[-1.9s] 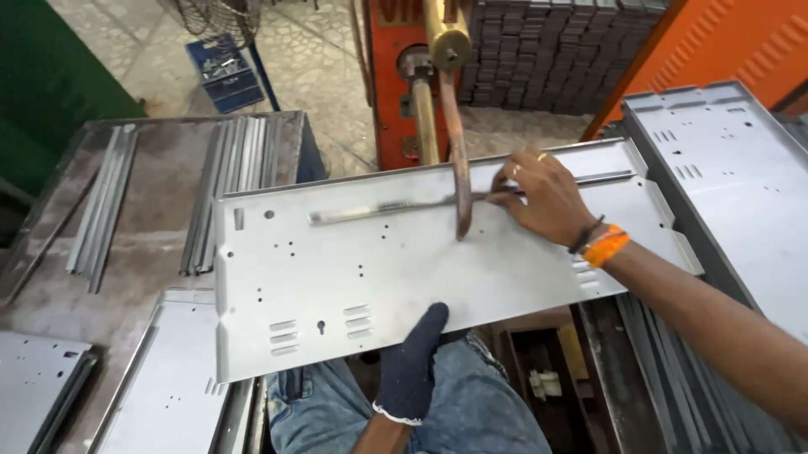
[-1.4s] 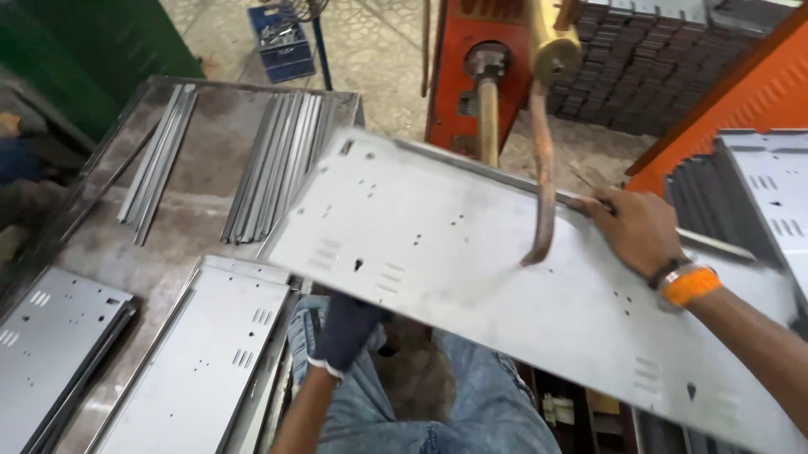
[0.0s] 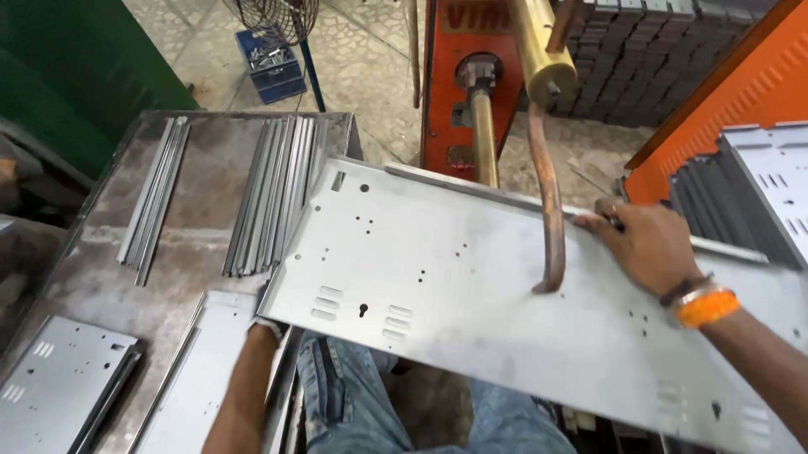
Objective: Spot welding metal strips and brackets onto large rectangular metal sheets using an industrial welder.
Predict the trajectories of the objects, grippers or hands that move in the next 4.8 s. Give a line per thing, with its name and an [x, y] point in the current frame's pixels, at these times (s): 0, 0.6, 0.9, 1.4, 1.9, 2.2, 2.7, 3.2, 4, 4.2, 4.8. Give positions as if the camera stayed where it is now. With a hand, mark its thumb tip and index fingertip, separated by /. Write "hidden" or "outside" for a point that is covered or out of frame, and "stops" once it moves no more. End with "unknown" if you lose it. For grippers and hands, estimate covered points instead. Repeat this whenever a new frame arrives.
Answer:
perforated rectangular metal sheet: [530, 303] [526, 306] [532, 308] [547, 315] [538, 315] [540, 316] [537, 314] [561, 371] [597, 396] [637, 408] [673, 411]
long metal guide bar: [574, 212] [549, 209] [552, 211] [570, 218] [550, 217] [544, 218] [551, 218] [577, 264] [622, 286] [658, 298] [688, 298]
narrow metal strip: hidden [307, 273] [474, 257] [570, 226] [544, 224] [539, 225] [547, 224] [573, 269] [616, 292] [653, 304] [683, 304]
left hand: [263, 290]/[272, 279] [93, 352]/[121, 328] [306, 273]/[301, 259] [377, 220]/[366, 207] [336, 204]/[342, 173] [337, 193]/[323, 151] [361, 227]/[367, 212] [379, 266]/[379, 252] [431, 291]/[419, 284] [469, 298]/[455, 289] [484, 280]/[477, 240]
right hand: [582, 219]/[596, 220] [552, 207]/[570, 205] [558, 210]/[572, 210] [579, 223]/[579, 211] [565, 224]/[574, 209] [560, 225]/[571, 211] [591, 225]/[602, 220] [625, 272]/[635, 264] [663, 294]/[679, 287] [694, 304]/[713, 287] [728, 301]/[773, 319]

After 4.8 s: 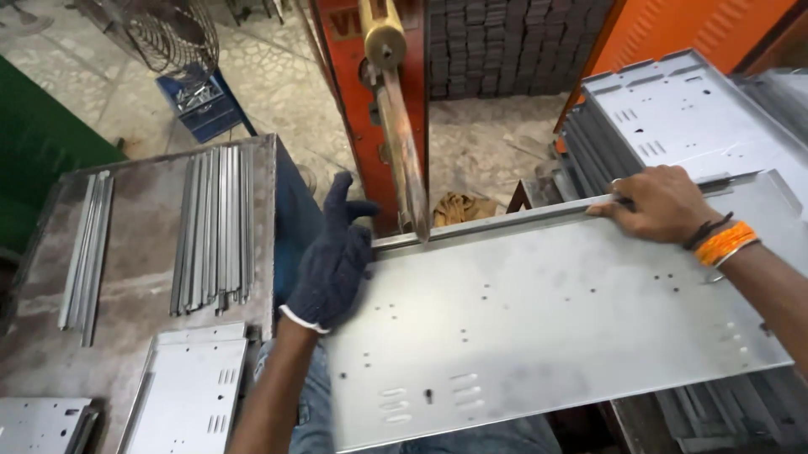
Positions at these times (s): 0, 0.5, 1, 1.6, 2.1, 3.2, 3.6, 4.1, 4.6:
perforated rectangular metal sheet: [555, 309] [590, 315] [425, 334] [351, 352] [358, 365] [262, 385] [288, 401] [395, 445] [386, 450]
long metal guide bar: [549, 211] [590, 211] [428, 230] [342, 254] [340, 262] [258, 286] [274, 300] [381, 358] [380, 365]
narrow metal strip: [547, 217] [586, 218] [424, 238] [336, 260] [334, 269] [252, 293] [267, 306] [375, 364] [374, 371]
left hand: [367, 234]/[356, 202] [390, 249]/[384, 214] [263, 283]/[256, 264] [380, 265]/[372, 244] [392, 258]/[381, 257] [306, 283]/[290, 283] [319, 297]/[307, 295] [430, 359]/[417, 349] [414, 378]/[395, 362]
right hand: [598, 208]/[639, 215] [641, 208]/[684, 210] [494, 223]/[509, 214] [464, 240]/[487, 242] [459, 239]/[471, 236] [452, 238]/[455, 234] [474, 244]/[481, 246] [492, 356]/[488, 323] [438, 363]/[447, 339]

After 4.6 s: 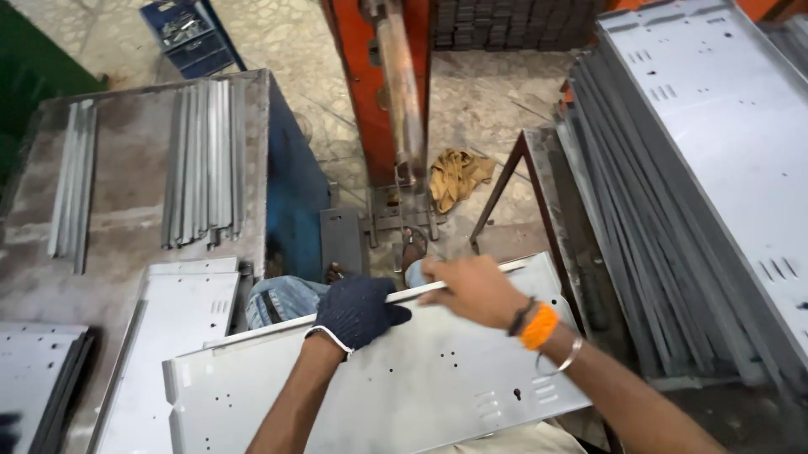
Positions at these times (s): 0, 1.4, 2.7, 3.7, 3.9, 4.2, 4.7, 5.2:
perforated rectangular metal sheet: [379, 372] [133, 415] hidden [167, 340] stops
perforated rectangular metal sheet: [726, 132] [726, 132] [726, 132] [455, 214] [438, 207] [445, 209] [414, 204] [419, 189]
long metal guide bar: [372, 303] [357, 279] [732, 179] [530, 127] [572, 128] [629, 144] [501, 129] [443, 108]
left hand: [405, 316]/[386, 303] [211, 354]/[206, 363] [671, 236]/[671, 244] [423, 294]/[414, 277] [409, 294]/[402, 278] [427, 287]/[425, 279] [410, 292]/[410, 269] [389, 289]/[383, 259]
right hand: [429, 301]/[439, 279] [405, 289]/[418, 284] [707, 188]/[724, 183] [528, 179]/[528, 201] [588, 165]/[570, 182] [641, 159]/[640, 152] [503, 139]/[515, 126] [457, 108]/[474, 110]

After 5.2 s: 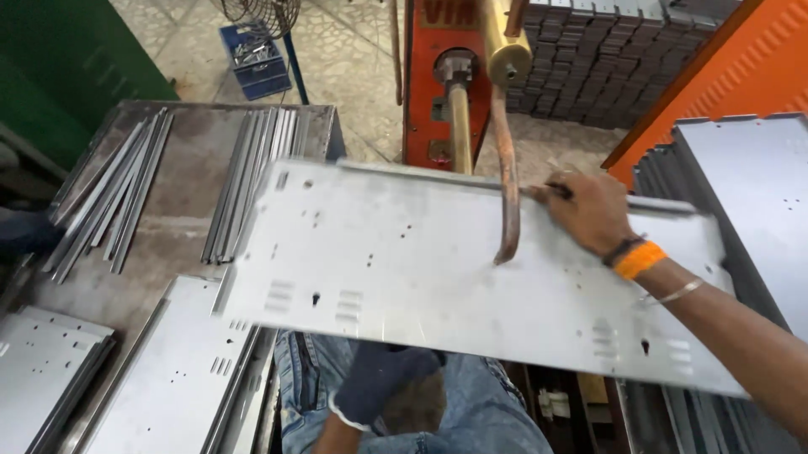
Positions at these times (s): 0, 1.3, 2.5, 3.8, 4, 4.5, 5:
long metal guide bar: [518, 187] [525, 184] [496, 190] [480, 188] [479, 188] [485, 188] [491, 193]
narrow metal strip: hidden hidden [381, 246] [476, 195] [475, 195] [479, 195] [486, 199]
left hand: [425, 360]/[424, 326] [278, 237]/[280, 232] [205, 268]/[208, 258] [295, 201]/[296, 184] [296, 197]/[299, 178] [314, 205]/[311, 182] [320, 200]/[315, 190]
right hand: [533, 192]/[548, 195] [548, 195]/[552, 191] [515, 188]/[514, 184] [496, 199]/[521, 194] [495, 200]/[518, 193] [489, 201]/[528, 202] [518, 197]/[533, 204]

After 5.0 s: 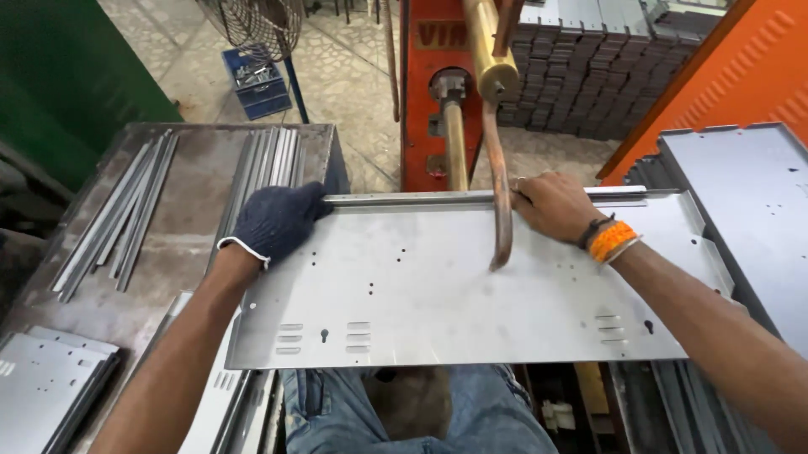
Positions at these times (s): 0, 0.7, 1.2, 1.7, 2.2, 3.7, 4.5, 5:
perforated rectangular metal sheet: [480, 280] [509, 363] [593, 362] [610, 367] [647, 349] [423, 358] [323, 364] [330, 359]
long metal guide bar: [486, 197] [513, 264] [585, 259] [605, 266] [648, 250] [416, 253] [318, 259] [324, 272]
narrow metal strip: [482, 203] [510, 270] [580, 265] [600, 272] [654, 256] [411, 258] [313, 264] [319, 278]
left hand: [323, 210]/[317, 201] [341, 273]/[337, 259] [412, 259]/[405, 254] [427, 269]/[426, 256] [452, 223]/[463, 194] [460, 261]/[457, 252] [363, 265]/[358, 258] [351, 277]/[349, 269]
right hand: [513, 200]/[527, 206] [536, 263]/[554, 266] [601, 265]/[625, 275] [617, 275]/[643, 277] [674, 260]/[719, 272] [543, 260]/[562, 264] [517, 263]/[520, 248] [523, 265]/[521, 259]

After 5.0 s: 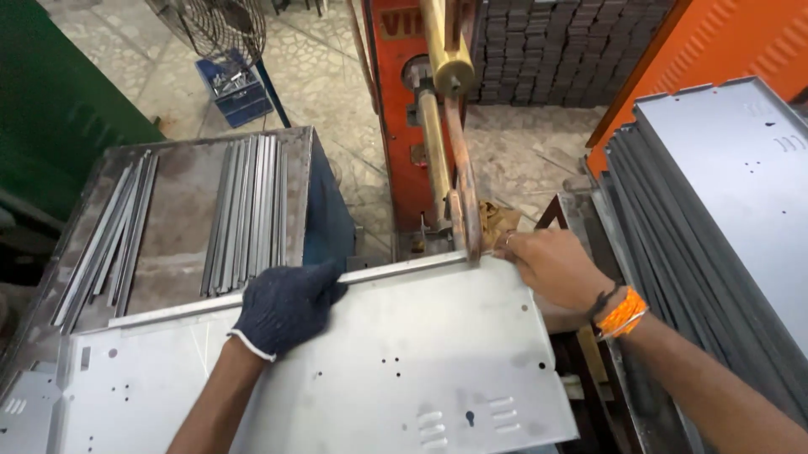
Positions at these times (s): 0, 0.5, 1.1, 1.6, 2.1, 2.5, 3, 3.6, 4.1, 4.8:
perforated rectangular metal sheet: [316, 372] [383, 430] outside outside outside [127, 445] stops
perforated rectangular metal sheet: [745, 189] [745, 189] [745, 189] [745, 189] [745, 189] [745, 189] [745, 189] [779, 275] [724, 265] [592, 300]
long metal guide bar: [309, 282] [368, 324] [415, 357] [577, 322] [406, 328] [455, 350] [804, 329] [723, 290] outside [655, 220]
narrow metal strip: [306, 289] [361, 332] [408, 363] hidden hidden hidden hidden hidden hidden hidden
left hand: [337, 285]/[335, 276] [396, 330]/[389, 325] [446, 374]/[435, 350] [298, 361]/[300, 352] [94, 435]/[80, 425] [409, 337]/[426, 339] [639, 380]/[639, 380] [741, 331]/[746, 332] [675, 321]/[664, 289] [529, 358]/[516, 311]
right hand: [508, 254]/[507, 248] [532, 307]/[530, 288] [494, 368]/[497, 338] [614, 342]/[620, 332] [459, 339]/[464, 329] [491, 375]/[503, 362] [757, 333]/[801, 325] [727, 311]/[737, 314] outside [666, 260]/[654, 248]

